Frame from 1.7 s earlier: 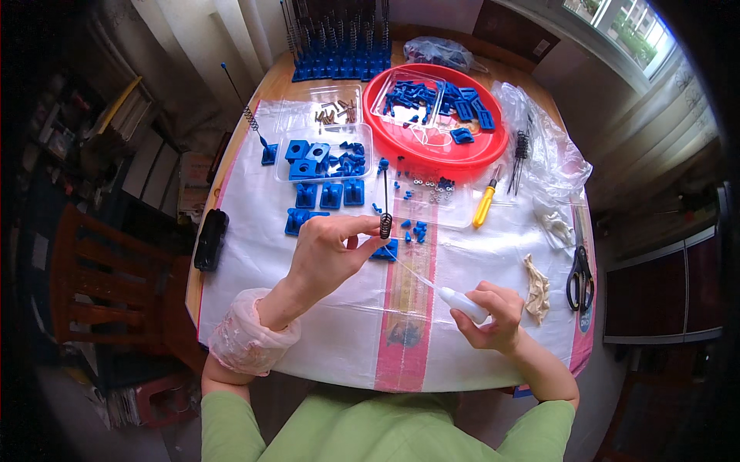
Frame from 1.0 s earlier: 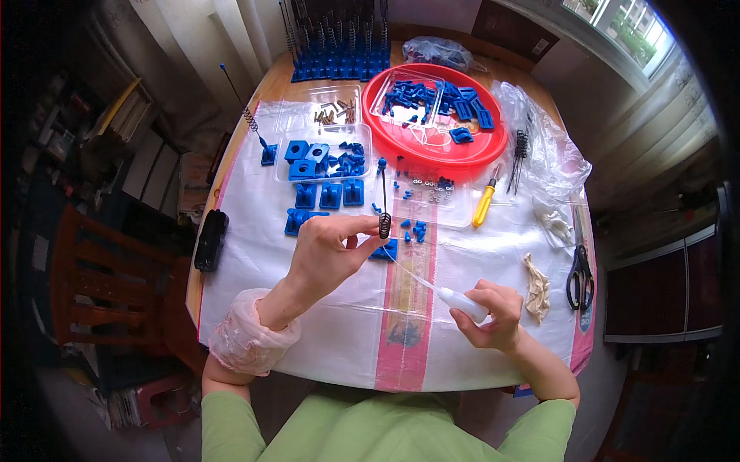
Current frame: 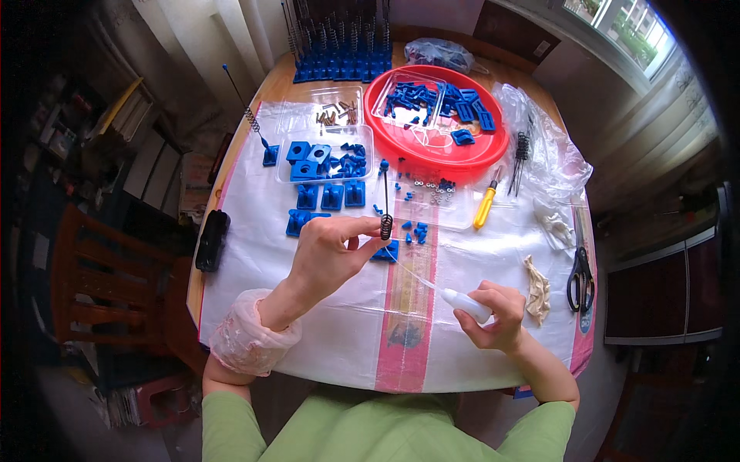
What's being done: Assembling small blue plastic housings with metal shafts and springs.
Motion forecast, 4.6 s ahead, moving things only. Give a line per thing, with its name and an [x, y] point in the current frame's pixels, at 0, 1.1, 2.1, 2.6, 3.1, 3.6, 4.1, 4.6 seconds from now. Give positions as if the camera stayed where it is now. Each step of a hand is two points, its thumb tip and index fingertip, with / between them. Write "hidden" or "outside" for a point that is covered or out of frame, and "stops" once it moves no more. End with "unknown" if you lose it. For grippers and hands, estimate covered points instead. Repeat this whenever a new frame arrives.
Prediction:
white glue bottle with thin nozzle: [468, 306] [522, 279] [490, 263] stops
right hand: [457, 309]/[467, 301] [508, 277]/[522, 271] [484, 256]/[483, 264] stops

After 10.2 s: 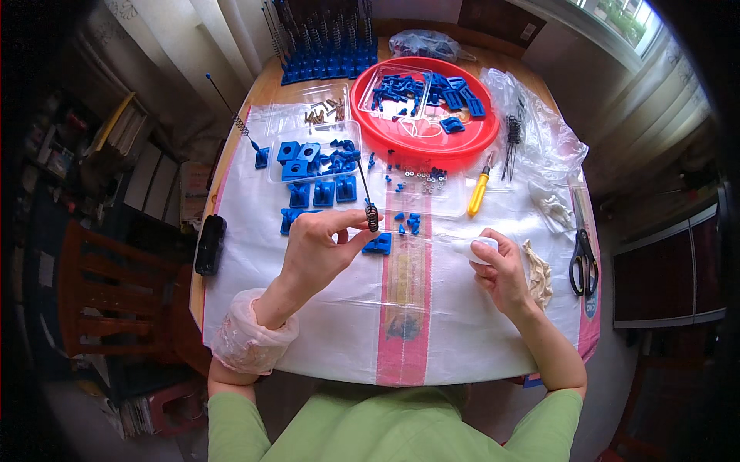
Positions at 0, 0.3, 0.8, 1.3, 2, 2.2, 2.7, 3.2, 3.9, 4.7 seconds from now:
white glue bottle with thin nozzle: [482, 248] [482, 249] [482, 248] [484, 250] [546, 208] [545, 209] [505, 209] [496, 208] stops
left hand: [371, 232]/[376, 222] [371, 232]/[374, 222] [372, 232]/[375, 221] [372, 232]/[375, 220] [371, 232]/[376, 220] [371, 232]/[376, 218] [371, 232]/[375, 218] [368, 232]/[374, 218] [377, 233]/[376, 208] [374, 236]/[358, 201]
right hand: [475, 243]/[475, 250] [475, 242]/[473, 250] [475, 242]/[474, 249] [478, 242]/[479, 250] [548, 211]/[546, 195] [543, 208]/[546, 191] [499, 214]/[511, 207] [525, 215]/[531, 205] [391, 229]/[382, 208] [381, 236]/[384, 230]

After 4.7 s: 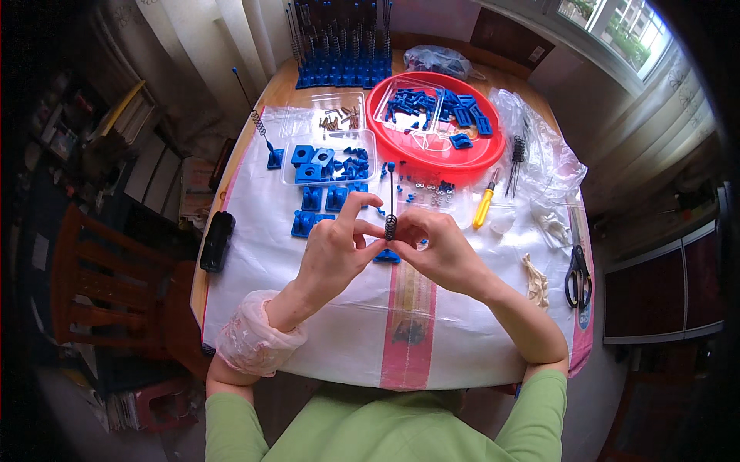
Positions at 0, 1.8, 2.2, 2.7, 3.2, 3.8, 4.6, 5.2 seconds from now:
black coil spring rod with blue tip: [391, 218] [406, 215] [413, 218] [417, 218] [419, 218] [410, 218] stops
left hand: [387, 242]/[374, 208] [386, 261]/[385, 238] stops
right hand: [393, 242]/[396, 237] [404, 239]/[405, 231] stops

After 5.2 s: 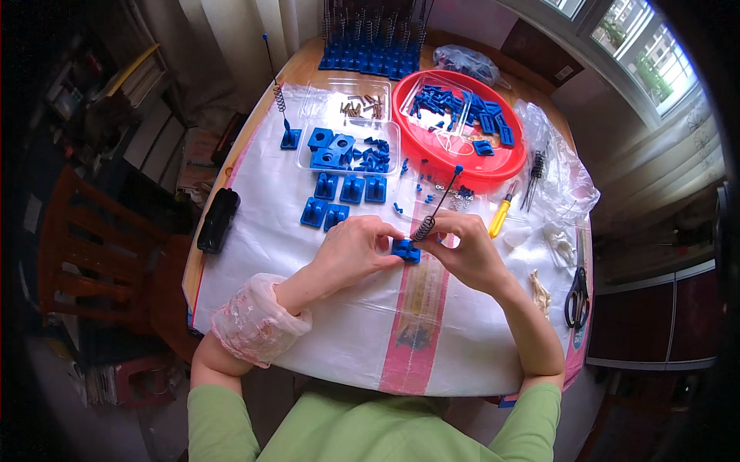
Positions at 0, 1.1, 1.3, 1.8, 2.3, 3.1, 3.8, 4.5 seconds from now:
black coil spring rod with blue tip: [430, 219] [431, 220] [432, 220] [430, 219] [430, 220] [428, 219] [439, 215] [476, 185]
left hand: [401, 260]/[400, 239] [402, 260]/[399, 240] [400, 259]/[400, 239] [399, 259]/[399, 239] [400, 259]/[399, 239] [403, 260]/[400, 241] [402, 258]/[405, 233] [414, 232]/[422, 233]
right hand: [421, 246]/[419, 237] [422, 245]/[422, 237] [423, 244]/[423, 238] [424, 244]/[421, 237] [426, 244]/[420, 236] [424, 244]/[418, 236] [424, 241]/[422, 233] [436, 223]/[430, 213]

